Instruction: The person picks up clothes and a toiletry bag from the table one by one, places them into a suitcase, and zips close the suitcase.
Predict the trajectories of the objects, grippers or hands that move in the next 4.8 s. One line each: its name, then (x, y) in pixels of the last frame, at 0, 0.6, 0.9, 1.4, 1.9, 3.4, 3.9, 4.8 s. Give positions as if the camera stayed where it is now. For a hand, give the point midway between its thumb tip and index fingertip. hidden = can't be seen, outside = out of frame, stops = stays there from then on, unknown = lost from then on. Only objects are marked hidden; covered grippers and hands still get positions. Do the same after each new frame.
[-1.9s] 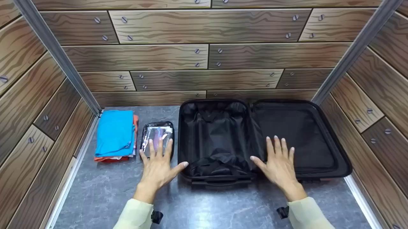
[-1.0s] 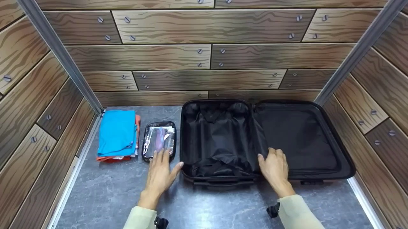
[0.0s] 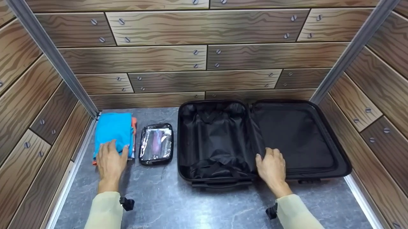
folded blue garment: (113, 135) (113, 135) (114, 135) (114, 136) (116, 140) (119, 144) (119, 144) (121, 142)
folded coral-orange garment: (135, 123) (135, 123) (135, 123) (135, 123) (138, 127) (121, 153) stops
left hand: (130, 145) (135, 151) (136, 152) (133, 152) (134, 157) (114, 151) (111, 154) (113, 142)

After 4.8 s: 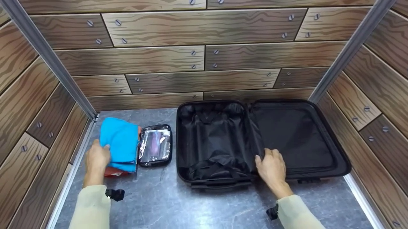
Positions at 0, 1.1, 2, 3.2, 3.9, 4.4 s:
folded blue garment: (119, 144) (122, 148) (128, 139) (179, 129) (203, 133) (208, 135)
left hand: (111, 144) (114, 147) (124, 133) (176, 121) (201, 125) (204, 129)

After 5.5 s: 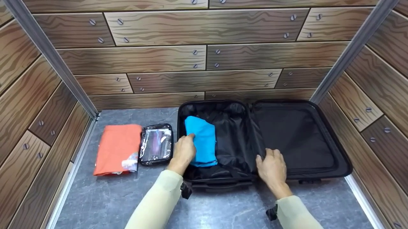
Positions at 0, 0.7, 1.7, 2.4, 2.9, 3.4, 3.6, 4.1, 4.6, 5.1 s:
left hand: (199, 141) (203, 155) (204, 153) (196, 147) (166, 144) (130, 149) (123, 151) (118, 154) (117, 158) (116, 157)

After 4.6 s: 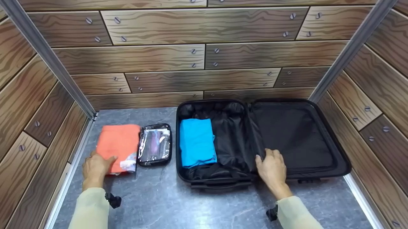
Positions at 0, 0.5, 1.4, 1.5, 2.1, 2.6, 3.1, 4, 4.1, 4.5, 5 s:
folded coral-orange garment: (118, 149) (118, 149) (118, 149) (119, 149) (119, 148) (122, 143) (132, 134) (173, 125) (181, 125) (202, 131) (201, 135)
left hand: (115, 158) (114, 158) (112, 151) (111, 152) (115, 147) (122, 137) (131, 127) (172, 119) (179, 119) (202, 124) (199, 129)

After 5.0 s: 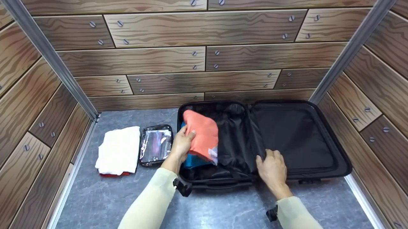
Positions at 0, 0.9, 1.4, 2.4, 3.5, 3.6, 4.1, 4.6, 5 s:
left hand: (199, 130) (193, 139) (200, 147) (204, 154) (147, 147) (141, 149) (123, 155) (120, 157) (117, 157)

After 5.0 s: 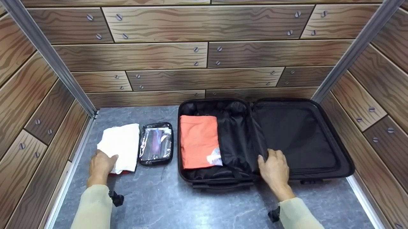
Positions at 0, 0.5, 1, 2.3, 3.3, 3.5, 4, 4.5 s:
folded white garment: (119, 148) (120, 149) (121, 147) (130, 138) (159, 134) (170, 133) (198, 136) (207, 139)
left hand: (116, 155) (119, 156) (114, 147) (126, 135) (155, 132) (166, 131) (193, 133) (200, 135)

